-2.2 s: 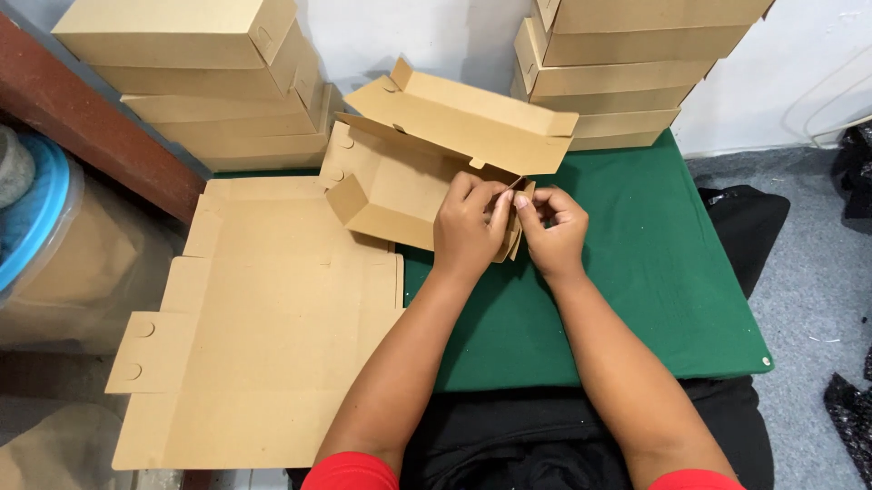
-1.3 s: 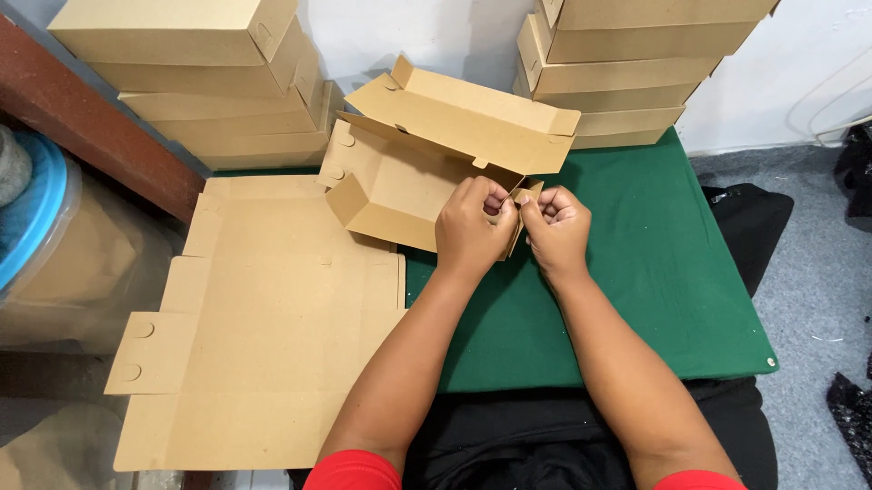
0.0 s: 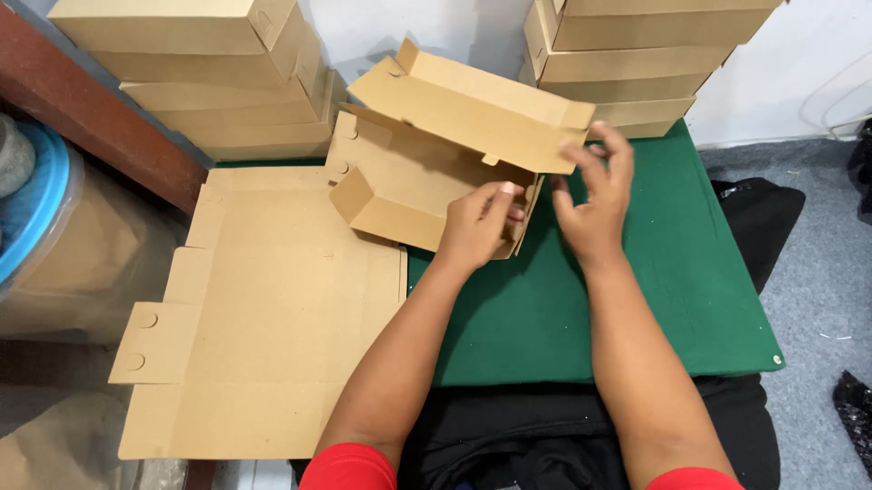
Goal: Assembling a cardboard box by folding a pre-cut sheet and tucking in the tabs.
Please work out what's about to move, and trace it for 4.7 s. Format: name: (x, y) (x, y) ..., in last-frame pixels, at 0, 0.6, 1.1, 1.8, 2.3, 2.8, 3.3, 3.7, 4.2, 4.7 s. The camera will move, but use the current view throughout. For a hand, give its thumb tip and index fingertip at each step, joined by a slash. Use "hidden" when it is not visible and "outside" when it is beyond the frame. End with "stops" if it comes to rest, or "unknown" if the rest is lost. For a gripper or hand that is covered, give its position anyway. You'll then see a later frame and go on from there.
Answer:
brown cardboard box with hinged lid: (450, 150) (438, 140) (443, 108) (484, 181) (491, 160) (477, 172) (470, 170) (451, 180) (448, 175) (446, 174)
left hand: (508, 190)/(519, 195) (493, 192)/(459, 146) (433, 213)/(427, 164) (413, 168)/(420, 181) (456, 205)/(466, 173) (589, 244)/(554, 212) (520, 205)/(517, 201) (523, 211)/(520, 201) (517, 178)/(518, 172) (516, 187)/(514, 182)
right hand: (555, 170)/(563, 144) (538, 210)/(494, 187) (539, 208)/(506, 174) (653, 158)/(605, 146) (612, 166)/(610, 165) (601, 168)/(600, 167) (591, 171)/(590, 183) (539, 191)/(546, 163) (534, 188)/(546, 177) (533, 185)/(541, 195)

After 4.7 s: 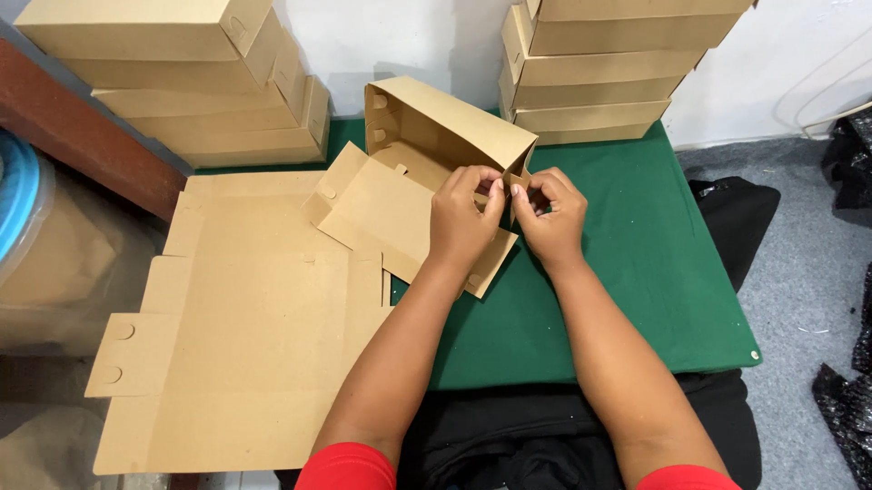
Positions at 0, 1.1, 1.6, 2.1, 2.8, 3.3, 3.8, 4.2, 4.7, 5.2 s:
brown cardboard box with hinged lid: (429, 174) (426, 172) (427, 171) (426, 171) (423, 171) (425, 170) (423, 168) (423, 170) (430, 171) (405, 105)
left hand: (499, 186)/(497, 181) (500, 189)/(504, 183) (498, 218)/(501, 202) (488, 214)/(485, 211) (484, 212)/(479, 211) (484, 213)/(479, 211) (487, 213)/(484, 208) (486, 213)/(488, 202) (482, 182)/(485, 182) (492, 174)/(503, 153)
right hand: (516, 183)/(525, 194) (515, 186)/(509, 182) (507, 202)/(517, 193) (517, 206)/(522, 204) (507, 211)/(509, 212) (510, 211)/(509, 213) (506, 210)/(504, 214) (501, 208)/(494, 210) (500, 200)/(518, 153) (511, 209)/(536, 164)

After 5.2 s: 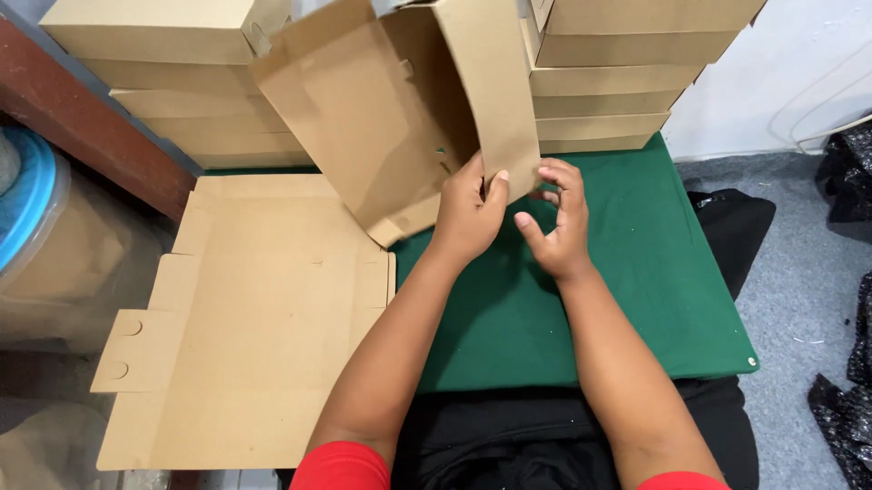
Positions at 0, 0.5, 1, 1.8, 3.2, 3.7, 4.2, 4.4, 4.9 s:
brown cardboard box with hinged lid: (416, 109) (494, 92) (477, 131) (441, 132) (427, 144) (417, 143) (419, 141) (421, 138) (425, 132)
left hand: (498, 178)/(510, 158) (477, 211)/(500, 196) (414, 205)/(426, 209) (455, 231)/(446, 201) (476, 207)/(471, 210) (472, 200)/(465, 204) stops
right hand: (516, 213)/(541, 169) (626, 183)/(633, 132) (596, 177)/(624, 132) (540, 185)/(540, 159) (513, 193)/(511, 180) (511, 194)/(502, 189) (498, 198)/(492, 194) (497, 200)/(489, 195) (489, 205)/(483, 200)

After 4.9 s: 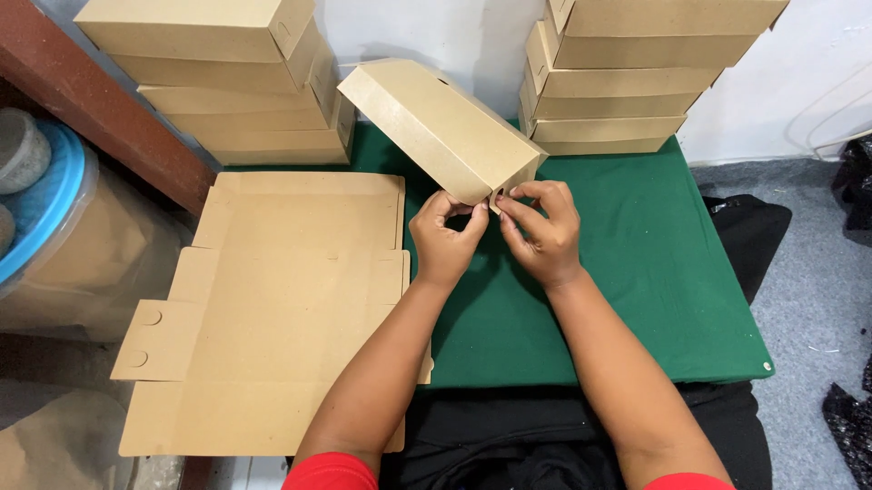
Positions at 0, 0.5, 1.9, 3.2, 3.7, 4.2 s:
left hand: (483, 201)/(476, 208) (489, 201)/(482, 205) (478, 190)/(475, 198) (488, 194)/(481, 201) (484, 195)/(481, 201) (441, 191)/(460, 187)
right hand: (503, 204)/(497, 199) (507, 202)/(500, 197) (494, 193)/(492, 192) (498, 187)/(500, 191) (492, 194)/(491, 194) (484, 212)/(499, 177)

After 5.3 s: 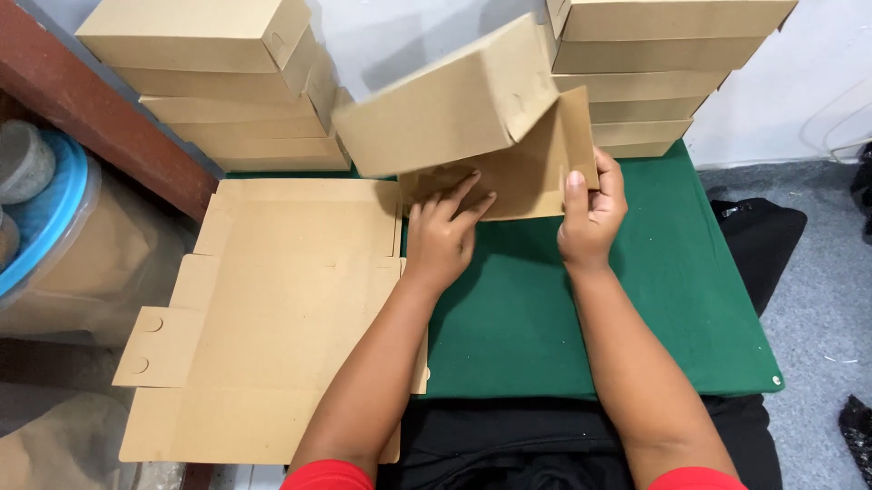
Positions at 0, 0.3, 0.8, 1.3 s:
left hand: (473, 209)/(497, 192) (537, 243)/(523, 199) (544, 207)/(535, 200) (524, 199)/(523, 200)
right hand: (578, 177)/(586, 148) (567, 176)/(580, 169) (574, 173)/(556, 182) (554, 180)/(549, 185)

